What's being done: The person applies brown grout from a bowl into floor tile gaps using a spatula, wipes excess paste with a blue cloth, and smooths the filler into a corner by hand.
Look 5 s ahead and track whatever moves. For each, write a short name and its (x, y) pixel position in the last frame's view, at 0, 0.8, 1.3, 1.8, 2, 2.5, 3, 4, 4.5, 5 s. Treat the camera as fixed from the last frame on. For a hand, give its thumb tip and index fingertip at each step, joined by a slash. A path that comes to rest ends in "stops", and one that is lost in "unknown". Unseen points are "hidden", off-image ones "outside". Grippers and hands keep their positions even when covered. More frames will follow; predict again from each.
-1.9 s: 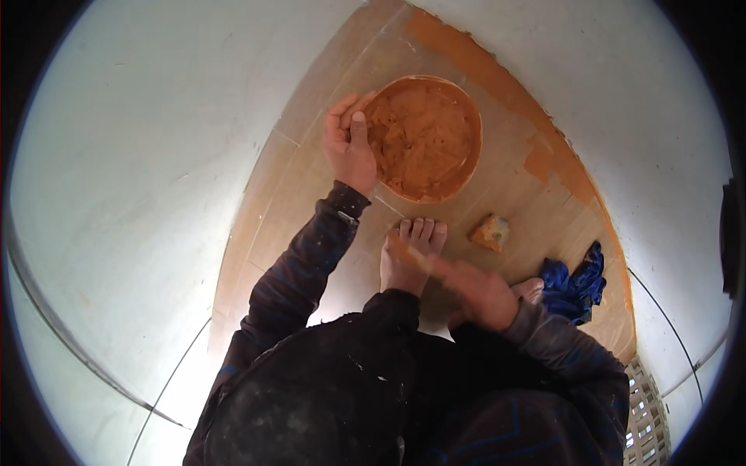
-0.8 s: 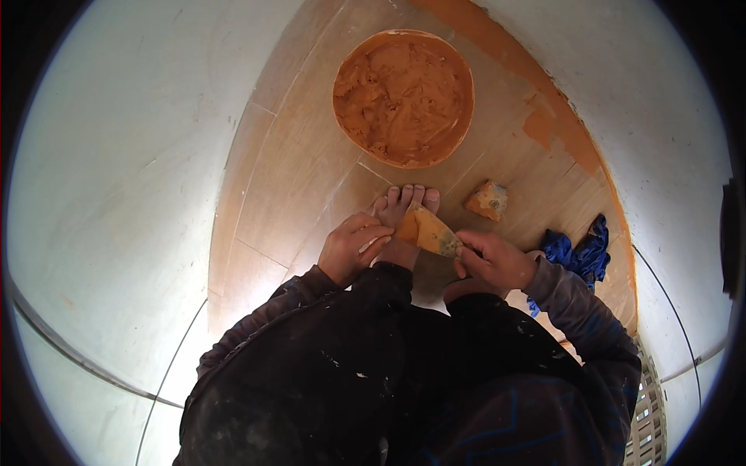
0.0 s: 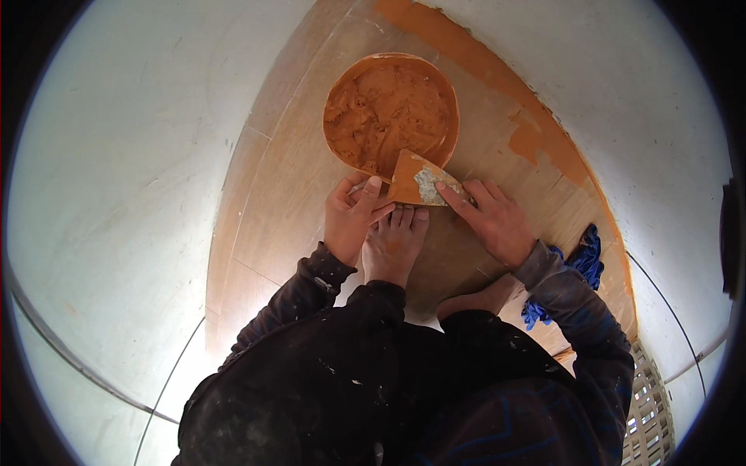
putty knife with pale green handle: (431, 188) (443, 219) (462, 186) (445, 208) (462, 121) (388, 14) (384, 10) (384, 5) (427, 34) (382, 12)
left hand: (374, 179)/(376, 177) (359, 167)/(361, 170) (365, 165)/(365, 167) (367, 175)/(368, 172) (322, 163)/(321, 151) (290, 150)/(289, 144) stops
right hand: (471, 216)/(442, 183) (491, 244)/(458, 209) (486, 202)/(489, 220) (474, 213)/(468, 242) (489, 152)/(471, 144) (430, 38)/(412, 15) (430, 37)/(408, 7) (426, 26)/(406, 2) (467, 60)/(448, 29) (427, 40)/(405, 11)

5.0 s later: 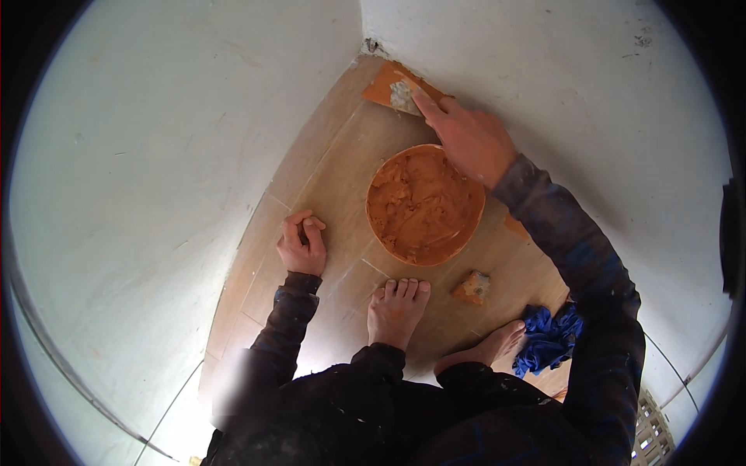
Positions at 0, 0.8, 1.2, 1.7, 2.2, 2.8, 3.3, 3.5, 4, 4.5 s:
putty knife with pale green handle: (403, 97) (425, 114) (412, 103) (458, 138) (388, 125) (390, 107) (391, 105) (347, 142) (403, 116) (403, 94)
left hand: (306, 219)/(308, 214) (304, 219)/(305, 214) (304, 221)/(305, 216) (307, 216)/(308, 211) (372, 243)/(370, 227) (345, 225)/(348, 217) (322, 220)/(323, 212) (303, 223)/(303, 215) (377, 220)/(368, 194) (381, 221)/(377, 194)
right hand: (441, 128)/(424, 97) (464, 144)/(449, 115) (451, 132)/(430, 96) (483, 166)/(475, 131) (380, 146)/(373, 149) (376, 122)/(372, 121) (366, 123)/(358, 123) (330, 160)/(323, 163) (422, 144)/(428, 103) (438, 121)/(413, 86)

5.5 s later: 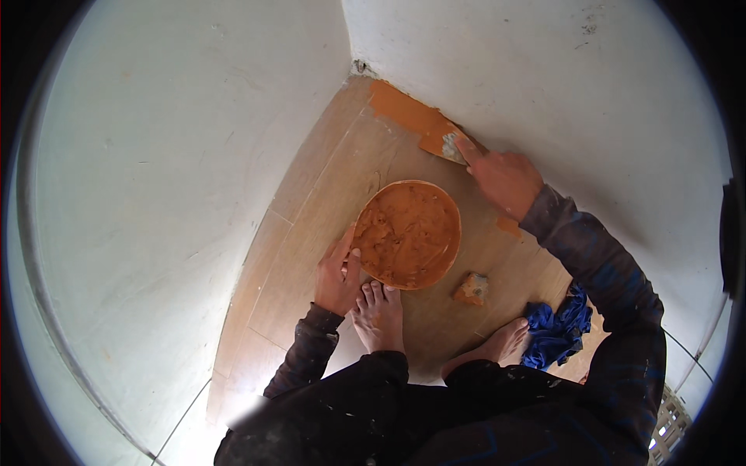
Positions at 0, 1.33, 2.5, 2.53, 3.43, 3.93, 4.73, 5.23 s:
putty knife with pale green handle: (453, 147) (462, 167) (416, 122) (413, 120) (402, 116) (406, 123) (444, 161) (461, 222)
left hand: (354, 252)/(352, 225) (349, 254)/(348, 229) (352, 254)/(348, 229) (353, 254)/(350, 229) (350, 255)/(347, 230) (351, 254)/(346, 228) (354, 253)/(349, 227) (359, 211)/(357, 192)
right hand: (475, 170)/(463, 138) (481, 189)/(470, 159) (439, 153)/(427, 122) (435, 146)/(423, 116) (424, 138)/(413, 109) (428, 148)/(423, 120) (461, 174)/(447, 175) (483, 246)/(466, 236)

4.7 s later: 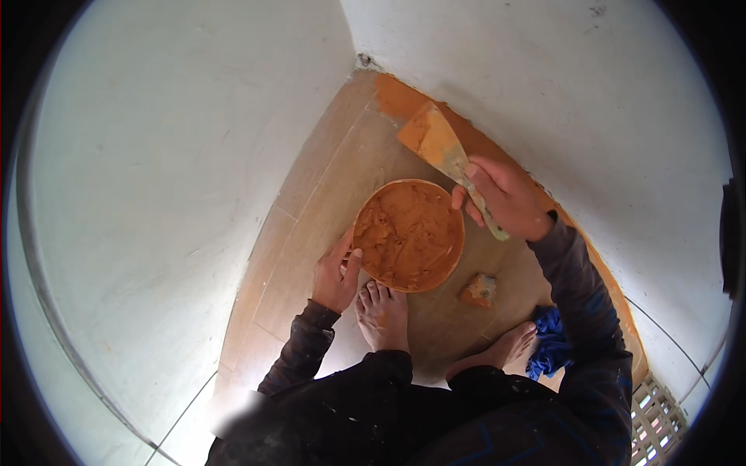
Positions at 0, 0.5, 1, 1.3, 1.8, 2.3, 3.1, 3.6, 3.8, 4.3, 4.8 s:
putty knife with pale green handle: (449, 156) (467, 220) (459, 307) (444, 283) (449, 229) (408, 108) (401, 102) (452, 137) (430, 135) (422, 119) (379, 93)
left hand: (357, 250)/(353, 224) (362, 207)/(361, 188) (361, 189)/(370, 182) (361, 191)/(369, 183) (362, 195)/(371, 185) stops
right hand: (466, 170)/(453, 172) (490, 246)/(471, 235) (497, 316)/(468, 300) (479, 303)/(468, 287) (479, 267)/(463, 256) (441, 134)/(423, 112) (437, 125)/(420, 100) (484, 165)/(469, 136) (468, 164)/(452, 137) (454, 141)/(439, 113) (412, 110)/(393, 92)

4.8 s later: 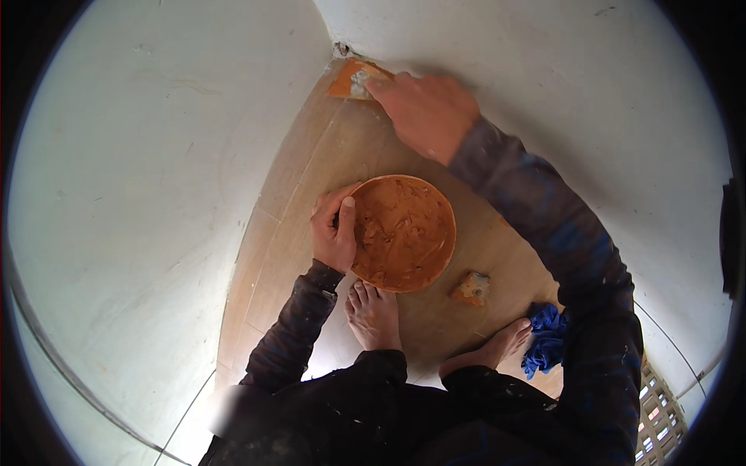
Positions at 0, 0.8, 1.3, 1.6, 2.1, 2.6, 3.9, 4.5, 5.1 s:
putty knife with pale green handle: (364, 84) (484, 155) (429, 117) (458, 137) (432, 124) (475, 155) (392, 118) (353, 146) (380, 103)
left hand: (349, 198)/(357, 187) (353, 197)/(362, 185) (355, 197)/(362, 186) (353, 197)/(361, 186) (350, 198)/(358, 187) (351, 196)/(360, 185) (358, 180)/(355, 161) (315, 207)/(310, 186) (336, 195)/(331, 169)
right hand: (400, 102)/(378, 82) (517, 182)/(498, 152) (469, 149)/(445, 115) (489, 167)/(471, 132) (464, 149)/(448, 116) (501, 193)/(495, 152) (374, 138)/(368, 131) (332, 159)/(329, 159) (366, 116)/(368, 116)

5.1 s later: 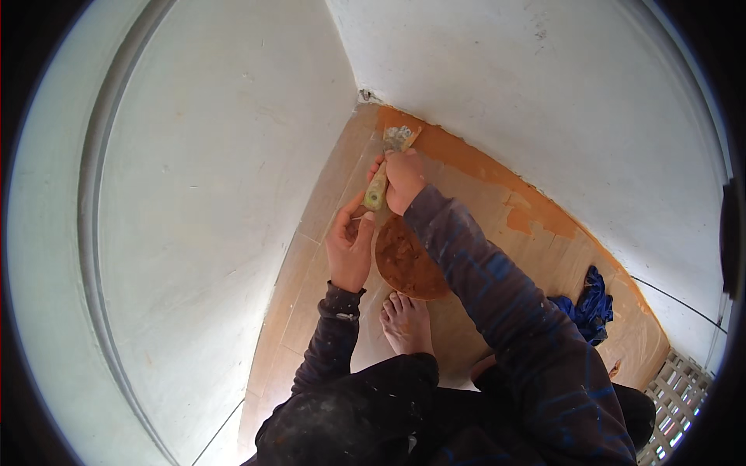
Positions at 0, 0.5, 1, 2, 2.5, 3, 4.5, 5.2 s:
putty knife with pale green handle: (396, 140) (397, 145) (379, 139) (364, 171) (395, 207) (392, 221) (485, 204) (380, 137)
left hand: (369, 215)/(362, 195) (359, 211)/(358, 199) (340, 226)/(351, 226) (370, 234)/(373, 220) (371, 264)/(401, 273) (356, 212)/(370, 191) (385, 152)/(378, 127) (332, 289)/(317, 269)
right hand: (386, 151)/(387, 152) (385, 155)/(382, 156) (371, 150)/(371, 151) (367, 195)/(364, 199) (388, 227)/(381, 230) (412, 252)/(406, 215) (474, 216)/(470, 226) (382, 152)/(381, 149)

